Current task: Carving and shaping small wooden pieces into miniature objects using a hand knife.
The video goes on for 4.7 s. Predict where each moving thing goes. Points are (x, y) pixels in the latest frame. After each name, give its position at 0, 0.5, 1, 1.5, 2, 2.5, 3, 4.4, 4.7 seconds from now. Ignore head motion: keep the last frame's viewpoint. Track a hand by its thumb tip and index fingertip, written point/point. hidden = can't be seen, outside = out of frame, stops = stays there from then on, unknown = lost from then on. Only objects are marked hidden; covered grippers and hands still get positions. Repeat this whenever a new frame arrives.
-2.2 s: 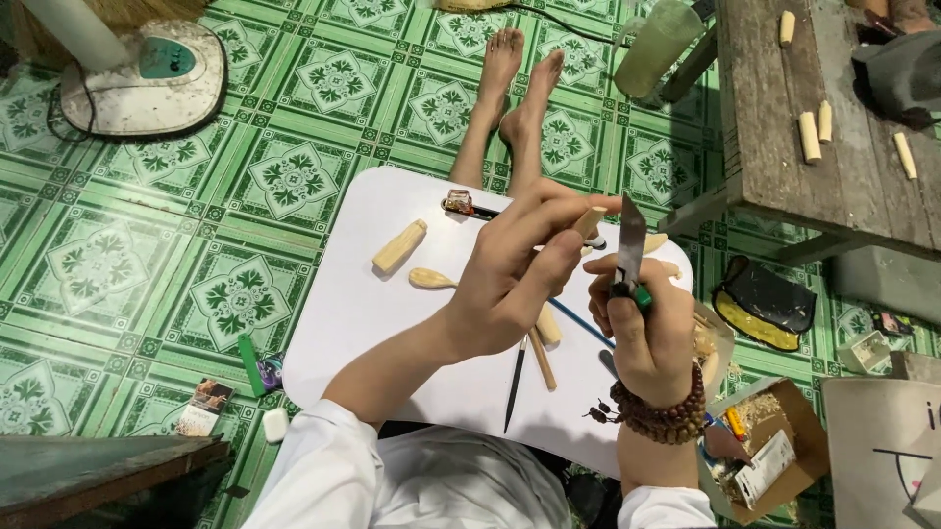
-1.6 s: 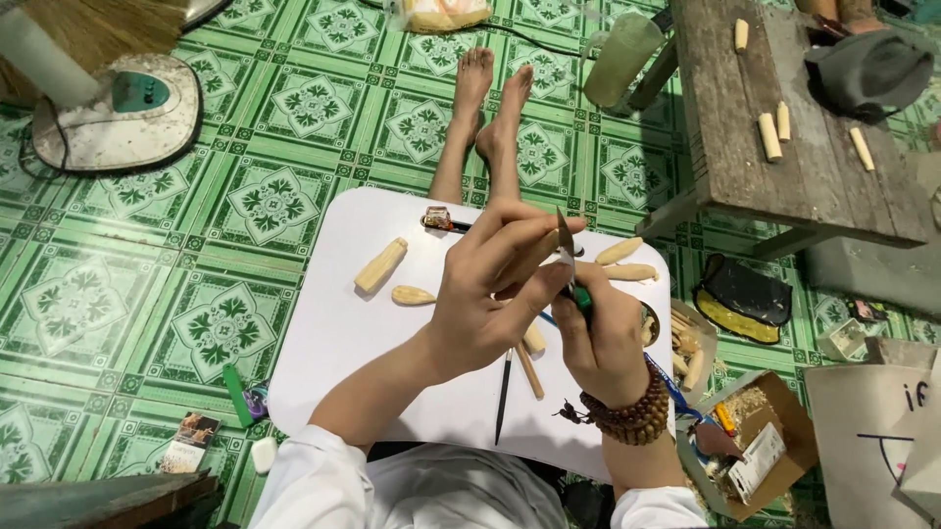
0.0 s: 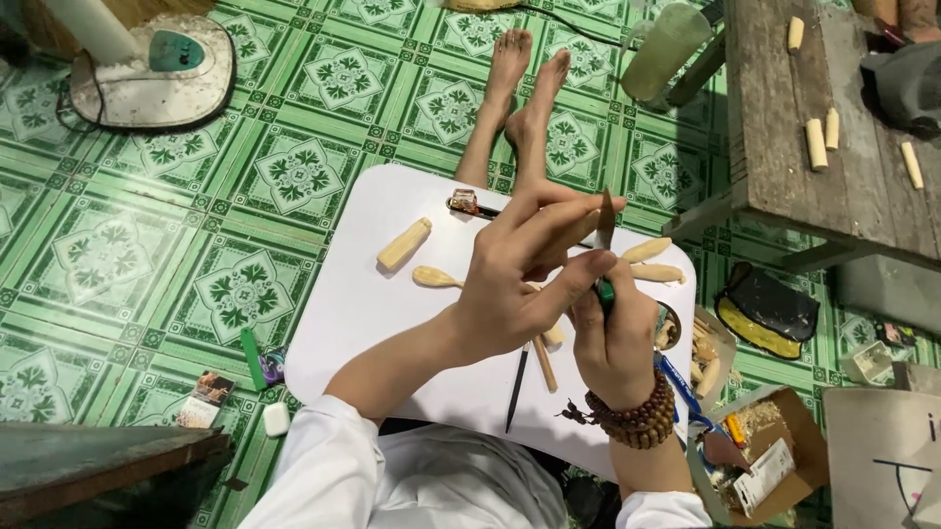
green-handled carving knife: (604, 262) (616, 254) (621, 259) (670, 266) (619, 273) (629, 268) (695, 270) (663, 275) (612, 290)
small pale wooden piece: (570, 238) (576, 240) (590, 241) (579, 236) (604, 232) (618, 235) (602, 248) (598, 239) (601, 239)
left hand: (609, 251)/(609, 200) (613, 267)/(615, 213) (598, 254)/(614, 214) (589, 246)/(619, 200) (580, 270)/(626, 208) (601, 277)/(630, 227) (606, 272)/(623, 224) (598, 259)/(622, 216) (602, 262)/(628, 209)
right hand: (588, 284)/(572, 269) (597, 282)/(578, 271) (598, 282)/(588, 266) (653, 300)/(658, 233) (596, 295)/(628, 236) (606, 278)/(644, 235) (665, 270)/(707, 232) (644, 308)/(618, 274) (605, 325)/(607, 279)

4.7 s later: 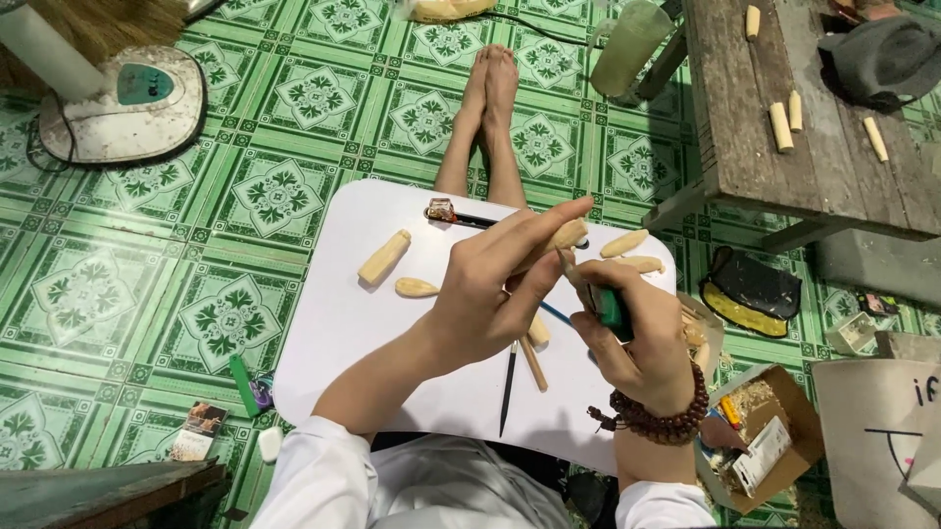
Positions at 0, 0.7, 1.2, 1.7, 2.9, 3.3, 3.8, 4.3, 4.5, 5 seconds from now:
green-handled carving knife: (584, 285) (612, 263) (602, 259) (594, 264) (593, 271) stops
small pale wooden piece: (562, 237) (562, 233) (579, 229) (583, 235) (583, 246) (580, 245) (576, 246) (587, 246) (589, 240) (569, 257)
left hand: (566, 258)/(584, 204) (586, 286)/(592, 187) (587, 282)/(599, 211) (586, 279)/(593, 216) (580, 284)/(595, 220) (587, 290)/(594, 233) (584, 290)/(590, 227) (588, 285)/(583, 222) (592, 280)/(585, 214) (599, 294)/(599, 221)
right hand: (580, 320)/(578, 274) (591, 274)/(613, 265) (589, 263)/(615, 259) (587, 264)/(610, 254) (586, 255)/(613, 253) (578, 263)/(605, 255) (585, 259)/(605, 262) (568, 271)/(598, 259) (570, 266)/(595, 254) (556, 282)/(545, 289)

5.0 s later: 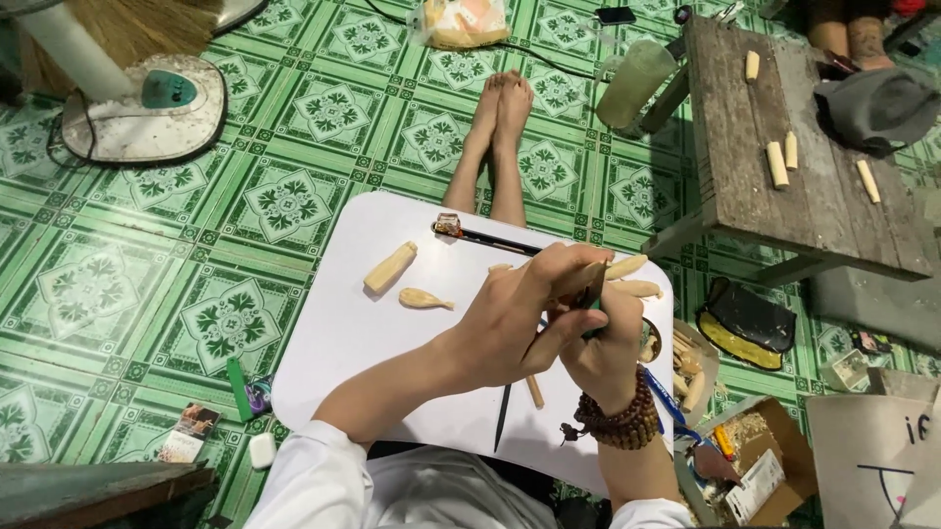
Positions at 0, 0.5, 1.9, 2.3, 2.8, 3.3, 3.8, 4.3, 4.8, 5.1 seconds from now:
green-handled carving knife: (595, 291) (589, 291) (610, 283) (613, 291) (606, 296) (603, 293) (592, 300) (586, 298) (606, 295) (610, 304)
small pale wooden piece: (576, 275) (569, 278) (586, 278) (586, 277) (580, 271) (573, 269) (575, 274) (572, 276) (553, 286) (565, 275)
left hand: (603, 310)/(605, 243) (596, 306)/(598, 246) (604, 316)/(608, 247) (589, 302)/(604, 257) (578, 288)/(593, 259) (563, 276)/(576, 257) (551, 289)/(583, 258) (587, 323)/(579, 267) (587, 314)/(573, 279) (589, 331)/(575, 269)
right hand: (563, 299)/(551, 307) (558, 290)/(550, 311) (563, 309)/(558, 298) (559, 315)/(563, 298) (555, 332)/(560, 312) (591, 331)/(578, 280) (572, 328)/(594, 285) (572, 309)/(601, 283) (583, 303)/(623, 285) (584, 320)/(624, 288)

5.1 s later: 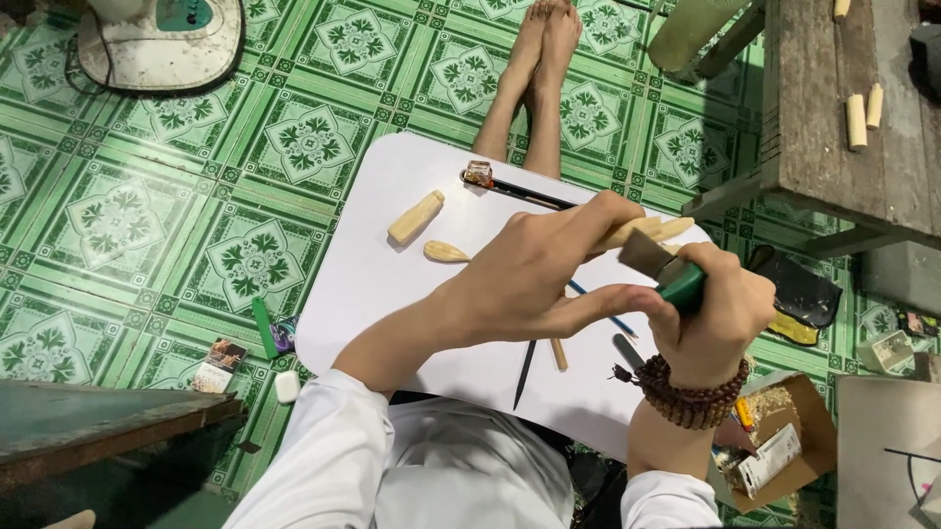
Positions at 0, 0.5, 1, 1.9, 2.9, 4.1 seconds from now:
green-handled carving knife: (663, 267) (651, 261) (690, 246) (638, 283) (650, 278) (652, 280)
small pale wooden piece: (625, 234) (640, 239) (620, 247) (634, 260) (636, 256) (619, 267)
left hand: (648, 302)/(638, 227) (649, 286)/(633, 230) (645, 274)/(606, 248) (649, 323)/(618, 260) (658, 311)/(610, 256) (659, 318)/(611, 273)
right hand: (632, 284)/(681, 250) (632, 263)/(677, 241) (657, 252)/(708, 234) (623, 266)/(668, 257) (651, 245)/(670, 255) (641, 250)/(661, 261)

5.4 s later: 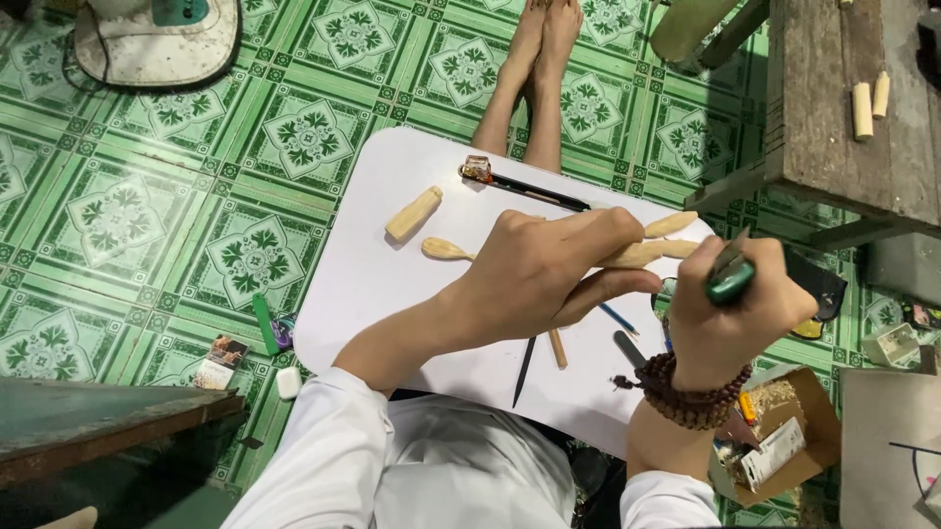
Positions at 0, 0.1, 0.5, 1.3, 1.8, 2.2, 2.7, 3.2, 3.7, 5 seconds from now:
green-handled carving knife: (728, 267) (707, 265) (658, 263) (658, 265) (682, 259) (657, 271) (655, 290) (658, 283) (663, 290) (715, 258)
small pale wooden piece: (629, 256) (630, 251) (635, 236) (638, 244) (635, 243) (613, 268) (634, 259) (632, 257) (614, 257) (617, 258)
left hand: (652, 283)/(627, 244) (642, 276)/(639, 238) (648, 292)/(649, 236) (649, 283)/(638, 239) (639, 259)/(648, 232) (635, 279)/(632, 264) (643, 308)/(658, 231) (643, 293)/(633, 244) (638, 319)/(612, 251) (653, 277)/(614, 249)
right hand: (716, 238)/(719, 259) (689, 241)/(696, 255) (624, 259)/(667, 248) (657, 232)/(675, 254) (644, 285)/(673, 240) (634, 307)/(649, 248) (613, 308)/(637, 252) (628, 272)/(675, 235) (639, 297)/(668, 248) (684, 258)/(721, 229)

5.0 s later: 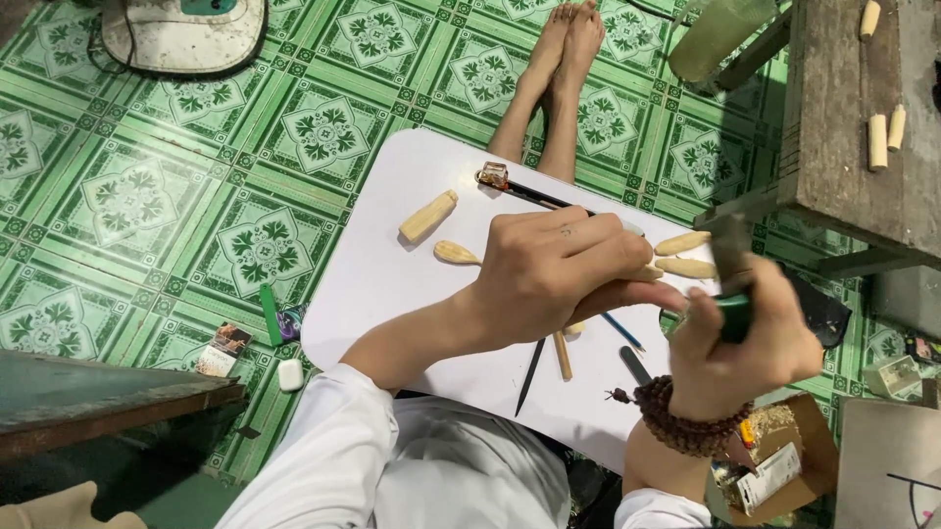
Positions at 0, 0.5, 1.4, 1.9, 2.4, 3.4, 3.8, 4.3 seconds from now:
green-handled carving knife: (732, 279) (676, 288) (677, 291) (663, 287) (661, 287) (711, 312) (666, 312) (668, 296)
small pale wooden piece: (641, 273) (642, 264) (644, 246) (626, 271) (631, 270) (642, 268) (650, 282) (642, 266)
left hand: (676, 293)/(638, 264) (667, 288)/(660, 233) (645, 294)/(685, 225) (656, 300)/(689, 231) (651, 296)/(683, 211) (661, 318)/(669, 249) (660, 329)/(657, 260) (660, 320)/(646, 247)
right hand: (703, 278)/(739, 252) (644, 291)/(677, 260) (655, 303)/(671, 261) (638, 292)/(667, 259) (634, 292)/(666, 257) (691, 327)/(704, 270) (628, 317)/(670, 275) (641, 287)/(686, 260)

